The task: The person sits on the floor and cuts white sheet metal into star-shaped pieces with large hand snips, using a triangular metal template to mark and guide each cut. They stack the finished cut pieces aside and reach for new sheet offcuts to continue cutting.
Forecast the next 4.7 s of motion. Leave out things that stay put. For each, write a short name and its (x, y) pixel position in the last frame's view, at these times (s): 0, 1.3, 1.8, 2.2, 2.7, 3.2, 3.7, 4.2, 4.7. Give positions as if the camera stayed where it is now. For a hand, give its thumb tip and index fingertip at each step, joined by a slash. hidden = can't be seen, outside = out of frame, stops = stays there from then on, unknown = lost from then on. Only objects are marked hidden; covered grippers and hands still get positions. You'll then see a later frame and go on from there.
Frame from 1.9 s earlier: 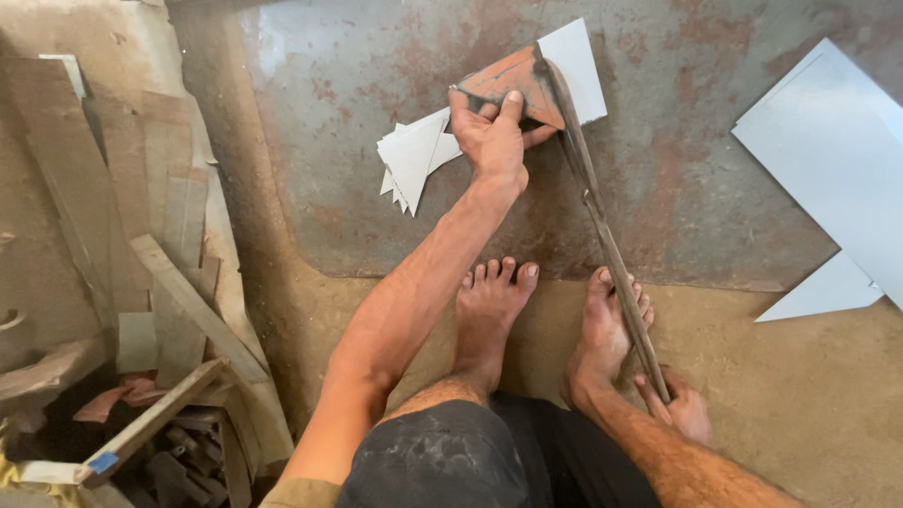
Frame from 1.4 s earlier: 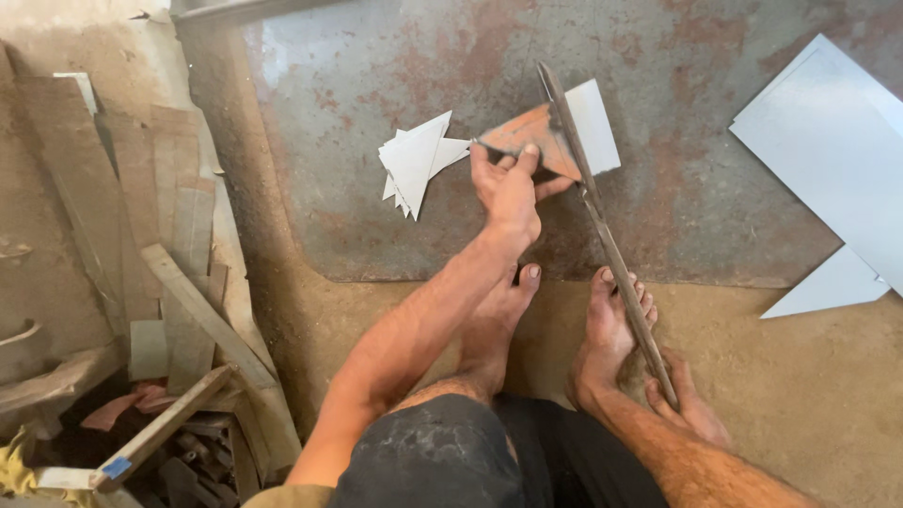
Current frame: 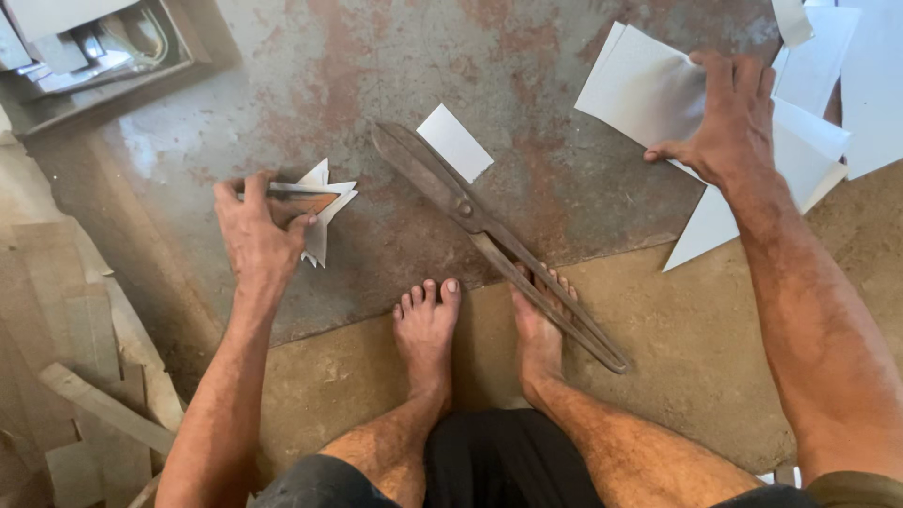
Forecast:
large metal hand snips: (464, 209) (464, 209) (464, 209) (464, 209) (464, 209) (506, 227) (503, 214) (501, 216) (490, 213)
rusty orange triangular template: (299, 206) (430, 233) (430, 232) (429, 232) (417, 216) (359, 91) (400, 122) (397, 122) (422, 169)
long white sheet metal strip with bent corner: (713, 116) (545, 210) (547, 211) (545, 211) (518, 197) (479, 72) (509, 122) (511, 126) (539, 165)
left hand: (309, 218)/(275, 173) (420, 262)/(404, 241) (420, 261)/(404, 247) (432, 242)/(392, 200) (415, 224)/(378, 174) (356, 94)/(320, 41) (401, 128)/(370, 73) (402, 129)/(372, 76) (417, 169)/(388, 117)
right hand: (645, 161)/(699, 57) (469, 262)/(466, 237) (470, 260)/(468, 237) (469, 258)/(467, 237) (524, 289)/(535, 251) (522, 331)/(544, 312) (602, 370)/(594, 363) (590, 364)/(600, 364) (590, 365)/(589, 338)

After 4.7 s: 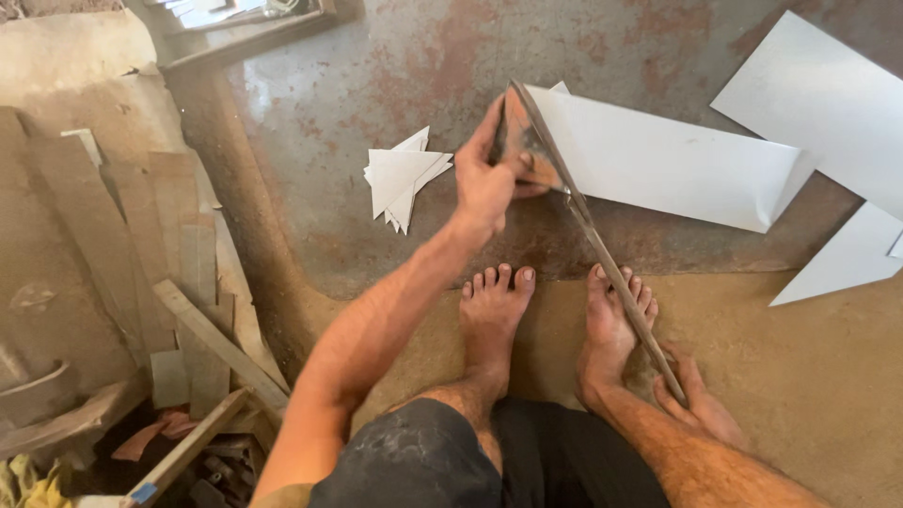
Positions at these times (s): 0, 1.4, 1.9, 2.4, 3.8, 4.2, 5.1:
large metal hand snips: (577, 203) (529, 191) stops
rusty orange triangular template: (525, 148) (429, 169) (527, 210) (519, 224) (518, 220) (516, 226) (513, 229)
long white sheet metal strip with bent corner: (663, 164) (668, 157) (639, 172) (639, 169) (636, 161) (647, 164) (651, 159)
left hand: (519, 148)/(499, 88) (414, 185)/(396, 171) (505, 237)/(488, 180) (483, 240)/(480, 207) (515, 208)/(517, 199) (509, 214)/(523, 214) (515, 215)/(516, 209)
right hand: (656, 381)/(659, 352) (648, 150)/(645, 138) (558, 259)/(574, 214) (553, 263)/(559, 237) (553, 262)/(559, 231) (539, 205)/(522, 192) (550, 218)/(539, 195)

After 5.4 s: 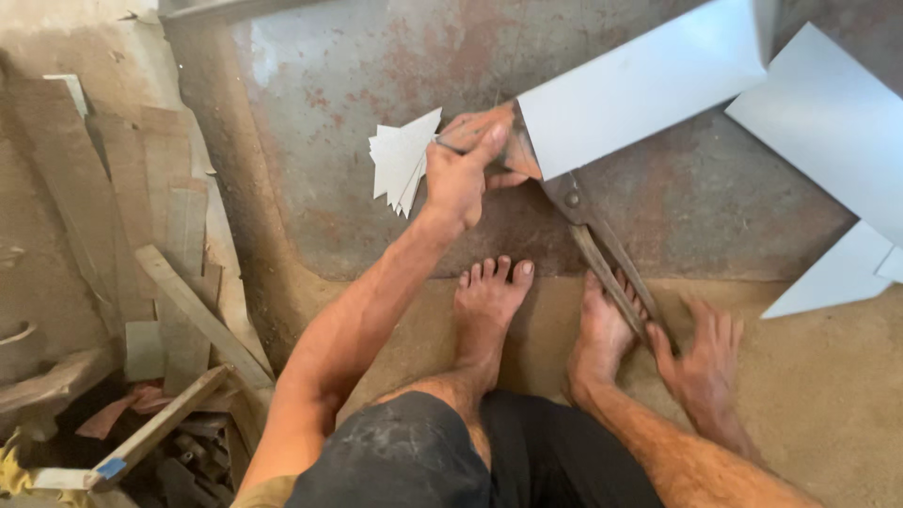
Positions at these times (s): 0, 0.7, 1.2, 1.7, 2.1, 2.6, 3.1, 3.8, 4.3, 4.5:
large metal hand snips: (573, 199) (598, 214) (592, 210) (587, 206) (579, 202) (535, 126) stops
rusty orange triangular template: (497, 138) (507, 107) (519, 106) (516, 108) (526, 151) (403, 158) (406, 154) (384, 154) (523, 199) (524, 198)
long white sheet metal strip with bent corner: (638, 87) (648, 64) (654, 68) (655, 68) (667, 95) (668, 92) (661, 96) (598, 198) (601, 198) (604, 202)
left hand: (501, 130)/(505, 122) (508, 81)/(512, 77) (520, 89)/(523, 88) (516, 88)/(520, 88) (527, 136)/(532, 131) (433, 200)/(451, 198) (410, 170)/(381, 117) (382, 165)/(377, 150) (513, 223)/(499, 189) (507, 230)/(497, 192)
right hand: (646, 324)/(681, 291) (600, 306)/(603, 277) (603, 299)/(614, 277) (588, 286)/(605, 275) (627, 382)/(634, 373) (644, 330)/(668, 326) (638, 166)/(623, 62) (572, 188)/(578, 143) (549, 244)/(559, 202) (549, 245)/(559, 206)

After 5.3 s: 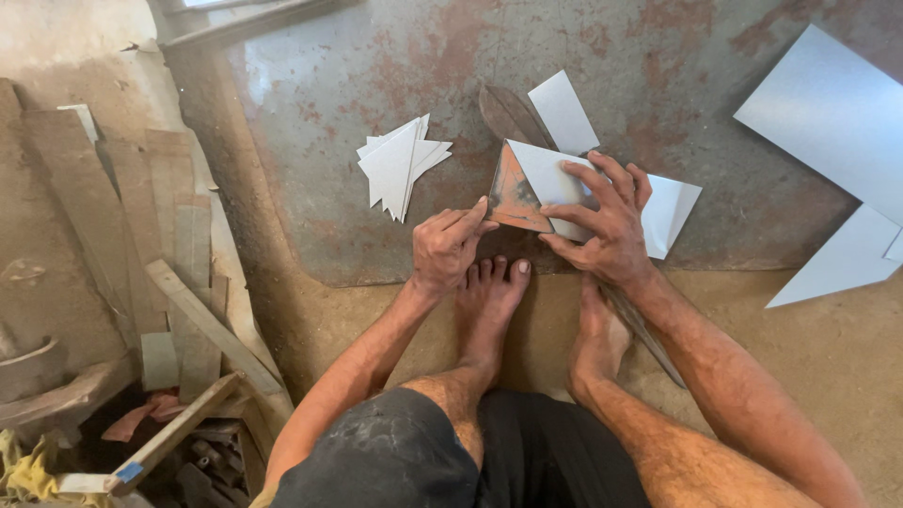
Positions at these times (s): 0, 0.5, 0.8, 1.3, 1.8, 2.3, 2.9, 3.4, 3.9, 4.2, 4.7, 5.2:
large metal hand snips: (519, 127) (519, 127) (519, 127) (578, 192) (583, 195) (578, 191) (574, 199) (571, 195) (526, 149) stops
rusty orange triangular template: (516, 198) (516, 193) (518, 195) (450, 34) (503, 78) (500, 80) (511, 112) (521, 145) (387, 151) (383, 147) (531, 200) (519, 210)
long white sheet metal strip with bent corner: (595, 198) (595, 196) (602, 199) (555, 25) (606, 81) (606, 86) (612, 118) (623, 143) (620, 137) (624, 131) (595, 170) (599, 165)
left hand: (493, 223)/(485, 197) (528, 201)/(504, 157) (524, 197)/(502, 147) (447, 23)/outside (507, 78)/(480, 15) (505, 83)/(481, 24) (510, 116)/(487, 60) (524, 153)/(501, 96) (382, 158)/(364, 133) (385, 156)/(367, 137) (529, 206)/(532, 154) (483, 227)/(476, 196)
right hand: (543, 241)/(547, 215) (547, 238)/(547, 211) (564, 253)/(571, 215) (647, 379)/(664, 366) (651, 386)/(652, 370) (653, 378)/(658, 364) (650, 373)/(657, 353) (639, 353)/(660, 367) (619, 213)/(646, 153) (604, 153)/(636, 93) (558, 193)/(558, 157) (548, 245)/(558, 216)

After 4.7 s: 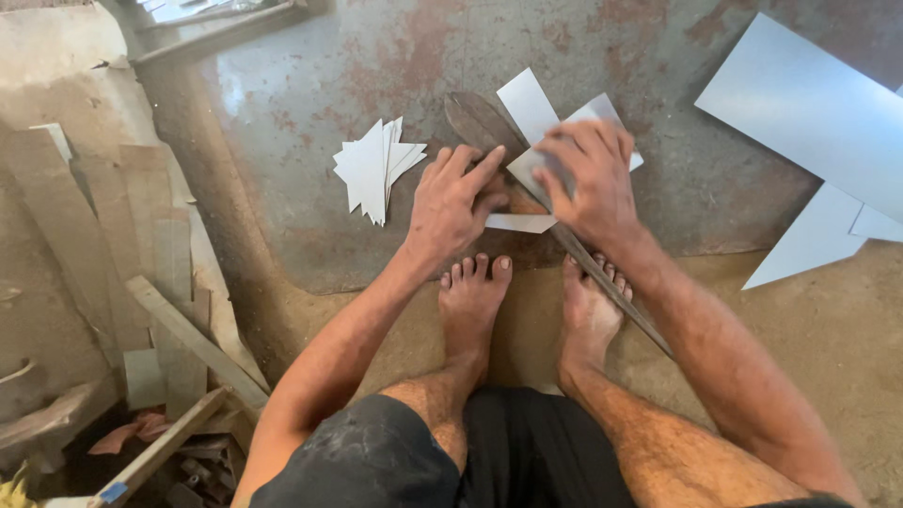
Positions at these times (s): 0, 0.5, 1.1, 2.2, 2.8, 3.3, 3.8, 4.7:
large metal hand snips: (539, 198) (539, 198) (539, 198) (539, 198) (539, 198) (554, 183) (569, 193) (559, 195)
rusty orange triangular template: (505, 195) (495, 206) (492, 205) (487, 211) (496, 225) (409, 61) (430, 74) (463, 95)
long white sheet metal strip with bent corner: (564, 162) (570, 158) (565, 156) (563, 162) (582, 182) (495, 35) (515, 41) (550, 49)
left hand: (504, 201)/(502, 149) (461, 225)/(451, 194) (459, 225)/(446, 196) (489, 203)/(497, 199) (491, 215)/(499, 209) (394, 48)/(406, 39) unknown
right hand: (531, 186)/(528, 151) (526, 239)/(533, 210) (522, 243)/(527, 212) (528, 232)/(526, 199) (514, 202)/(500, 190) (641, 329)/(670, 297) (641, 368)/(651, 345) (635, 364)/(644, 362)

